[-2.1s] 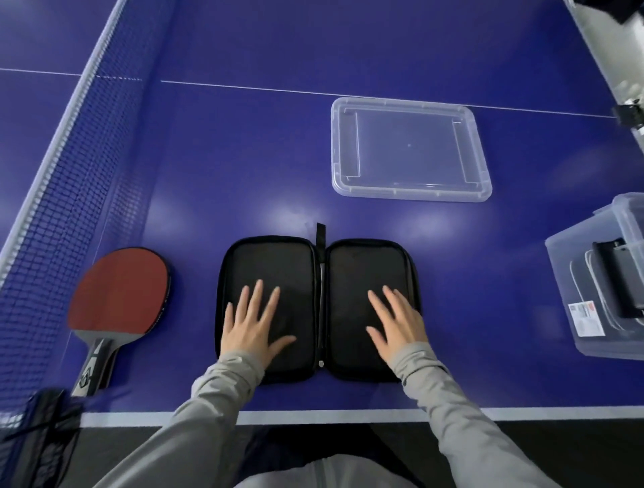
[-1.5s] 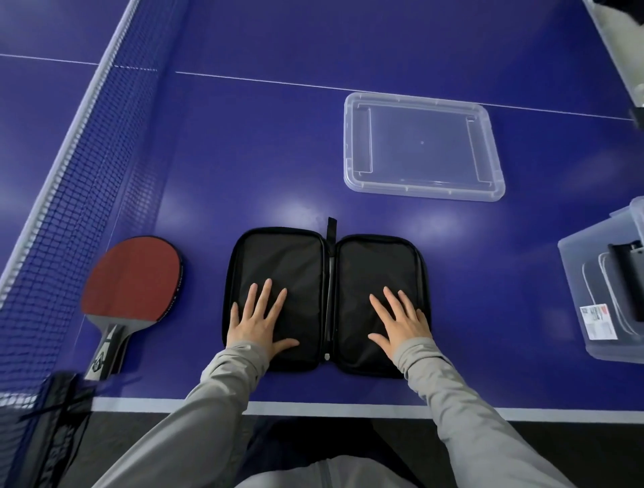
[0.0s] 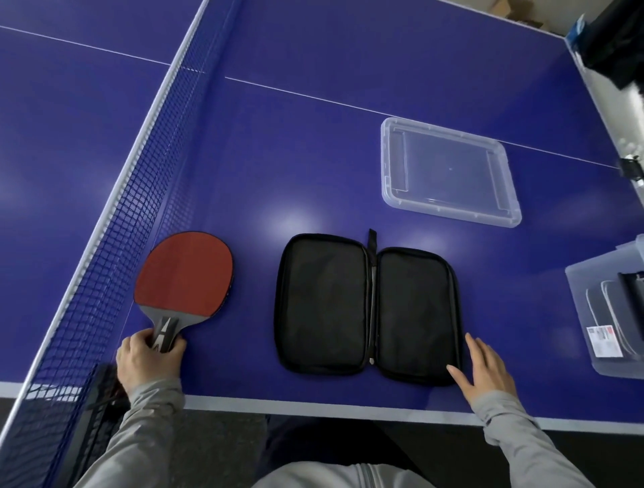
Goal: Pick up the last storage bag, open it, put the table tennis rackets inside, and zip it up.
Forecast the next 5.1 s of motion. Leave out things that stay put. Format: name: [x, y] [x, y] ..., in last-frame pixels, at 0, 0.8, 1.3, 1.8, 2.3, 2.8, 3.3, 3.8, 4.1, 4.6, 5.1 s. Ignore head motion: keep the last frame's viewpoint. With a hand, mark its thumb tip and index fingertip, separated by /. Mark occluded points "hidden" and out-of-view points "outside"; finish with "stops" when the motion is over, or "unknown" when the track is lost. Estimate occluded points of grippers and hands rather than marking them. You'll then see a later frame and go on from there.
red table tennis rackets: [182, 287] [282, 276] [418, 310] [421, 297] [415, 289] [416, 290] [418, 290] [418, 290] [418, 290] [418, 290] hidden
gray zippered racket bag: [369, 307] [369, 307] [369, 307] [369, 307] [369, 307] [369, 307] [369, 307] [369, 307] [377, 300] [417, 294] [405, 303]
left hand: [180, 340]/[158, 339] [278, 333]/[258, 330] [412, 360]/[396, 350] [428, 346]/[412, 341] [424, 336]/[407, 333] [414, 342]/[404, 328] [397, 339]/[388, 324] [294, 340]/[277, 329] [321, 346]/[311, 321] [464, 371]/[462, 335] [384, 305]/[364, 297]
right hand: [450, 364]/[471, 332] [467, 357]/[485, 327] [479, 353]/[489, 323] [473, 360]/[480, 329] [470, 356]/[479, 328] [449, 351]/[461, 323] [450, 353]/[463, 323] [449, 353]/[464, 323] [456, 344]/[470, 317] [444, 312]/[452, 290] [459, 324]/[466, 313]

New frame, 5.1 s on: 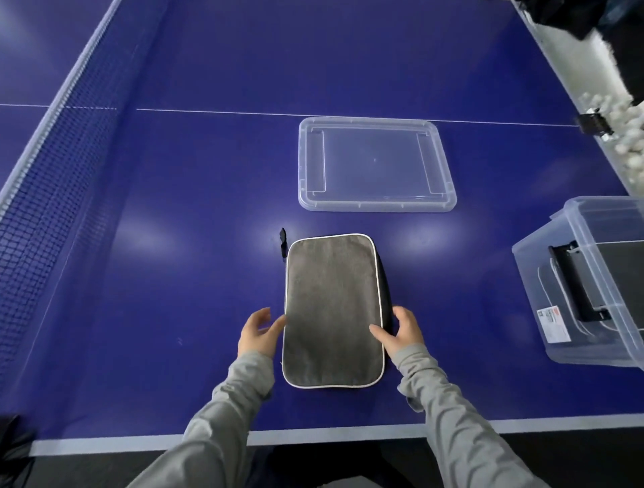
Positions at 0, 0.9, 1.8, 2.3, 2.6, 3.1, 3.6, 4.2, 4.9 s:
gray zippered racket bag: [334, 309] [341, 314] [297, 268] [287, 272] [281, 276] [294, 293] [297, 300] [287, 317] [264, 339]
left hand: [285, 318]/[271, 311] [326, 305]/[304, 299] [288, 272]/[263, 288] [280, 276]/[253, 294] [265, 282]/[239, 297] [264, 296]/[244, 293] [263, 313]/[247, 289] [258, 335]/[252, 280] [261, 341]/[274, 284]
right hand: [370, 328]/[382, 314] [390, 330]/[387, 305] [335, 333]/[352, 331] [335, 340]/[340, 345] [353, 341]/[362, 344] [387, 318]/[392, 321] [370, 301]/[376, 303] [376, 262]/[378, 259] [337, 256]/[338, 254]

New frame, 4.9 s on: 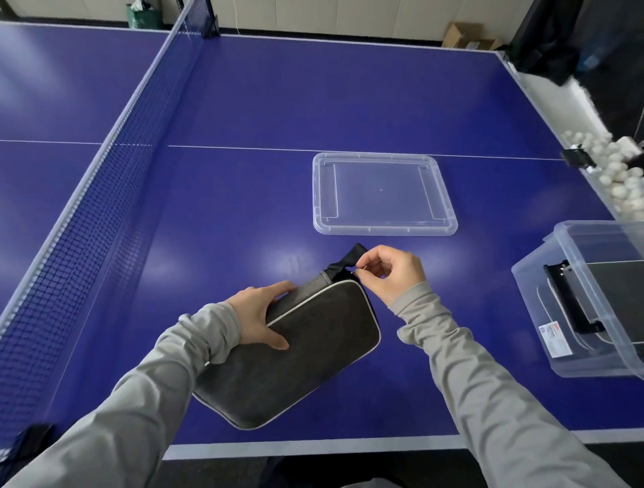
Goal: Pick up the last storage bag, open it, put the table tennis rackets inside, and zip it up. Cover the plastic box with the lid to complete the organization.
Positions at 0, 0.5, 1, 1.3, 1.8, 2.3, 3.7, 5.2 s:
gray zippered racket bag: [287, 350] [293, 345] [303, 315] [338, 316] [461, 361] [573, 421] [641, 293] [616, 296]
left hand: [290, 346]/[300, 296] [290, 338]/[292, 288] [267, 307]/[263, 279] [305, 307]/[304, 284] [389, 266]/[388, 238] outside/[612, 330] outside/[634, 264] outside/[625, 249]
right hand: [357, 270]/[358, 269] [339, 267]/[342, 258] [345, 305]/[356, 284] [375, 314]/[386, 291] [554, 364]/[555, 327] outside outside outside

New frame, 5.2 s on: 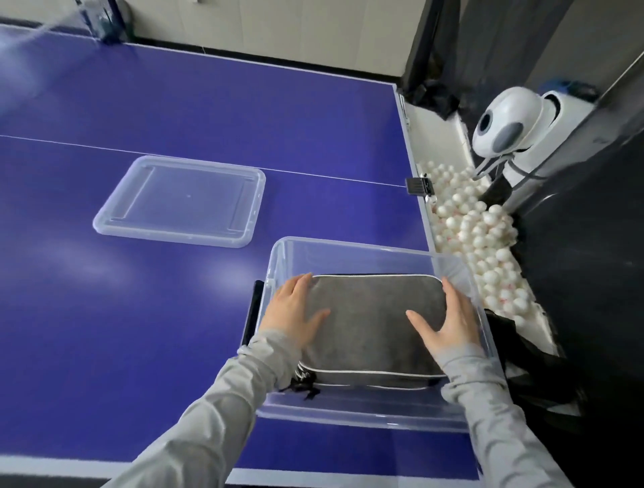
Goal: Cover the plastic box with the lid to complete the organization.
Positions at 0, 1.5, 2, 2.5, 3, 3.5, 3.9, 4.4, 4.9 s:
clear plastic lid: [183, 199] [187, 201] [187, 175] [222, 164] [339, 243] [376, 328] stops
left hand: [326, 306]/[310, 268] [133, 212]/[109, 201] [127, 188]/[101, 175] [147, 180]/[113, 161] [257, 261]/[215, 238] [293, 345]/[251, 315] [300, 354]/[256, 321] [299, 354]/[256, 324] [289, 319]/[233, 302]
right hand: [409, 315]/[442, 280] [241, 227]/[263, 219] [248, 201]/[268, 189] [302, 200]/[327, 183] [432, 281]/[455, 260] [475, 371]/[499, 344] [480, 383]/[502, 356] [476, 379]/[499, 356] [466, 321]/[481, 321]

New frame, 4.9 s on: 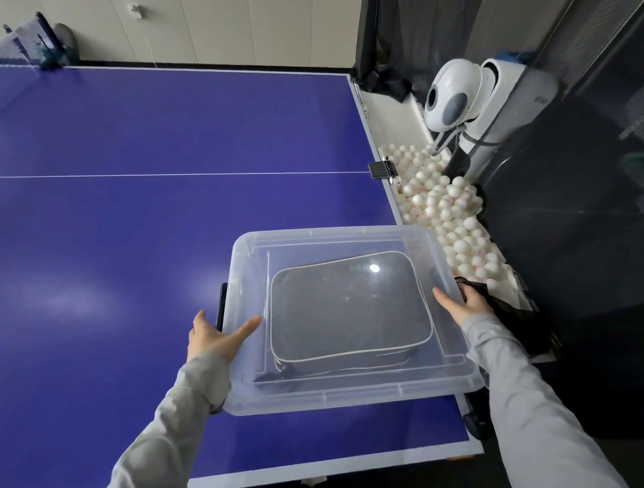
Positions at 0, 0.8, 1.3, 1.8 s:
left hand: [259, 316]/[202, 308] [261, 319]/[219, 306] stops
right hand: [433, 289]/[449, 288] [429, 303]/[455, 289] stops

